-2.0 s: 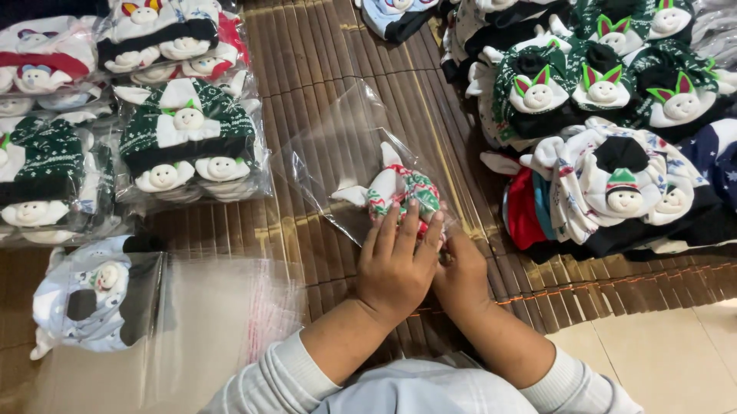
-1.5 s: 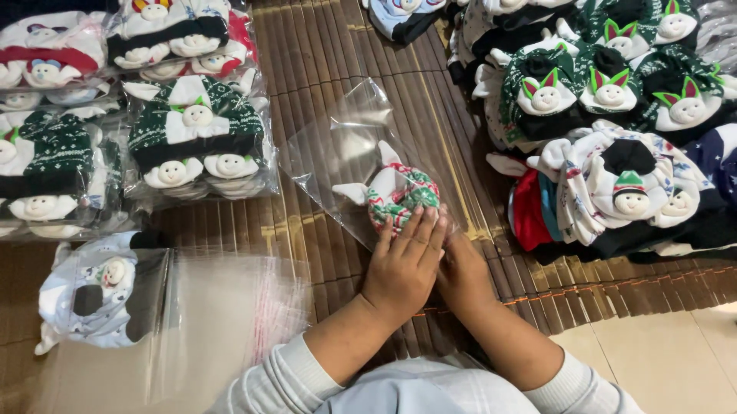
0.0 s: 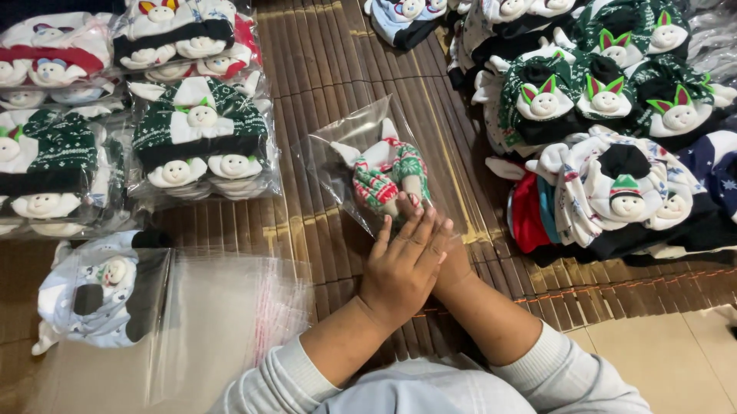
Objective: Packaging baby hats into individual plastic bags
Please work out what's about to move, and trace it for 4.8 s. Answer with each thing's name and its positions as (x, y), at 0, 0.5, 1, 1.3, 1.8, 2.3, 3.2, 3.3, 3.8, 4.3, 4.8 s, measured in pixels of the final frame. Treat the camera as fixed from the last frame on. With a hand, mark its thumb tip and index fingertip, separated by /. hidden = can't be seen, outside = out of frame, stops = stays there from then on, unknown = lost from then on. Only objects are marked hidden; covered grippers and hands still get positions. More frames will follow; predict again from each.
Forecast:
red, green and white baby hat set: (387, 175) (380, 172) (386, 175) (386, 176) (384, 176) (380, 171) (372, 164) (373, 164) (371, 165) (393, 182) (392, 178)
clear plastic bag: (378, 173) (376, 177) (381, 180) (383, 182) (382, 184) (379, 180) (377, 182) (380, 184) (380, 185) (396, 205) (394, 204)
left hand: (444, 251)/(453, 218) (439, 248)/(447, 216) (441, 250)/(450, 220) (443, 252)/(452, 223) (442, 253)/(453, 226) (439, 255)/(451, 228) (420, 249)/(418, 208) (380, 219)/(367, 186) (344, 214)/(315, 186) (342, 220)/(329, 189) (389, 179)/(385, 141)
right hand: (398, 232)/(401, 200) (393, 231)/(390, 196) (411, 232)/(394, 209) (395, 244)/(382, 218) (397, 249)/(377, 219) (384, 238)/(368, 211) (462, 285)/(442, 278) (483, 233)/(470, 246) (441, 196)/(440, 199) (467, 234)/(472, 233) (398, 170)/(398, 142)

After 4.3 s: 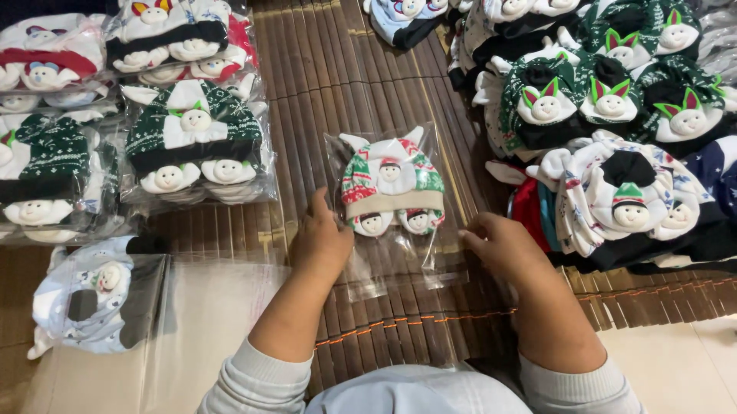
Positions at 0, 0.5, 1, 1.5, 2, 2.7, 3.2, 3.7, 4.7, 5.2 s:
left hand: (339, 222)/(327, 191) (387, 181)/(383, 143) (385, 190)/(378, 153) (386, 186)/(380, 145) (355, 231)/(332, 208) (350, 230)/(333, 208) (350, 225)/(336, 211) (346, 228)/(335, 206) (337, 237)/(339, 233) (342, 242)/(341, 239)
right hand: (466, 237)/(472, 236) (395, 173)/(396, 144) (392, 182)/(389, 153) (398, 171)/(398, 142) (449, 210)/(448, 212) (446, 225)/(444, 213) (446, 218)/(446, 213) (446, 219)/(444, 210) (455, 228)/(454, 227) (454, 233)/(452, 230)

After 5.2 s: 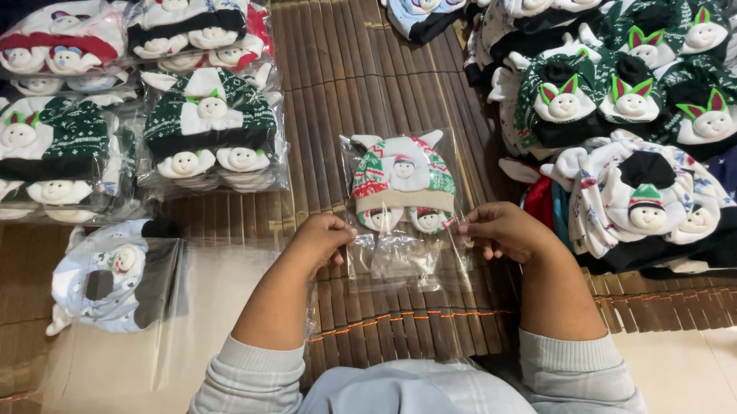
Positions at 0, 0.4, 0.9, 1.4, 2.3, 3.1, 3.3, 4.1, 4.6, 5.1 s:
red, green and white baby hat set: (403, 183) (403, 183) (404, 176) (406, 176) (403, 170) (401, 164) (399, 164) (403, 172) stops
clear plastic bag: (404, 207) (404, 206) (405, 200) (407, 195) (404, 173) (401, 164) (399, 164) (402, 173) stops
left hand: (353, 236)/(352, 233) (353, 233)/(352, 229) (347, 219)/(352, 216) (347, 219)/(354, 215) (348, 221)/(352, 216) (349, 216)/(350, 201) (345, 209)/(346, 199) (343, 208)/(338, 209) (344, 178)/(342, 188) (345, 177)/(343, 180)
right hand: (464, 232)/(463, 228) (463, 232)/(463, 226) (466, 216)/(466, 213) (470, 213)/(468, 209) (461, 217)/(461, 209) (463, 198)/(464, 201) (462, 202)/(465, 206) (465, 212)/(470, 216) (459, 181)/(464, 186) (460, 171)/(467, 175)

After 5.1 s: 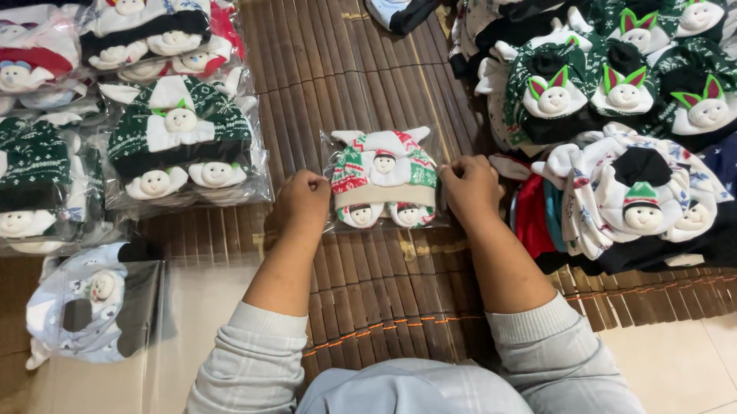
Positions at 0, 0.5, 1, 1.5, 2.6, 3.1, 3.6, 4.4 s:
red, green and white baby hat set: (385, 179) (386, 180) (385, 180) (384, 179) (383, 182) (387, 193) (383, 191) (378, 198)
clear plastic bag: (385, 179) (386, 180) (385, 180) (384, 179) (383, 182) (387, 193) (383, 191) (378, 198)
left hand: (325, 182)/(323, 185) (378, 162)/(375, 127) (379, 173)/(379, 135) (378, 170)/(376, 135) (378, 176)/(377, 136) (388, 189)/(379, 153) (383, 195)/(377, 155) (298, 168)/(318, 153)
right hand: (444, 170)/(451, 173) (394, 161)/(398, 133) (386, 169)/(386, 144) (386, 166)/(384, 141) (384, 172)/(388, 142) (392, 178)/(391, 149) (388, 181)/(385, 158) (358, 257)/(355, 193)

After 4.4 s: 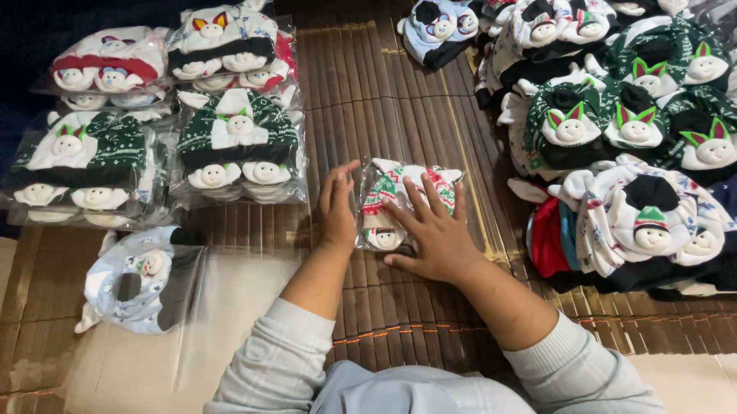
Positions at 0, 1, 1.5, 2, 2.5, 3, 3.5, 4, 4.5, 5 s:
red, green and white baby hat set: (409, 206) (407, 226) (408, 231) (410, 236) (270, 113) (233, 114) (237, 119) (226, 119) stops
clear plastic bag: (409, 206) (407, 226) (408, 231) (410, 236) (270, 116) (236, 115) (239, 120) (227, 120) stops
left hand: (339, 173)/(357, 161) (380, 220)/(375, 216) (377, 223)/(373, 216) (373, 224)/(371, 213) (212, 103)/(211, 93) (176, 111)/(156, 89) (280, 141)/(260, 98) (319, 190)/(335, 161) (317, 189)/(330, 163) (91, 190)/(28, 161)
right hand: (386, 261)/(387, 200) (390, 279)/(383, 231) (401, 249)/(406, 202) (453, 221)/(443, 196) (469, 210)/(455, 193) (464, 209)/(457, 194) (462, 208)/(452, 198) (459, 209)/(449, 198) stops

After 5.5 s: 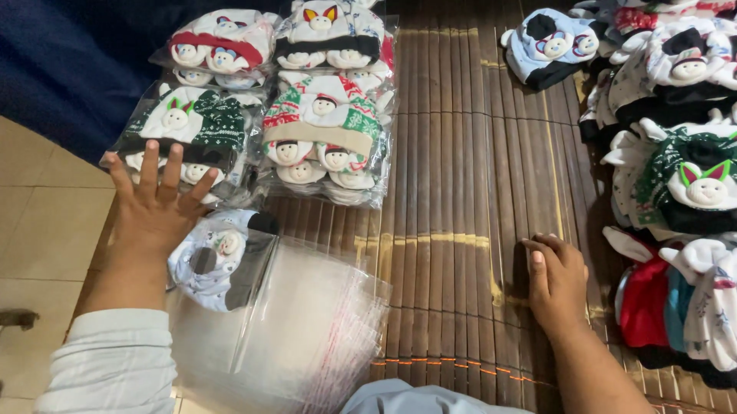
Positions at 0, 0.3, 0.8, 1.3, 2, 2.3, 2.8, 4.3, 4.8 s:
light blue baby hat set with black brim: (550, 47) (550, 47) (550, 47) (550, 47) (550, 47) (550, 47) (554, 45) (502, 246) (488, 254)
left hand: (214, 202)/(216, 168) (201, 179)/(216, 165) (222, 203)/(223, 162) (223, 208)/(221, 151) (454, 246)/(467, 209) (466, 244)/(469, 213) (465, 244)/(463, 212) (483, 283)/(494, 230) (444, 218)/(451, 200)
right hand: (533, 259)/(527, 243) (533, 258)/(526, 243) (533, 259)/(527, 245) (531, 261)/(526, 246) (522, 226)/(533, 222) (513, 154)/(528, 142) (524, 98)/(535, 93) (504, 296)/(504, 269) (516, 279)/(516, 254)

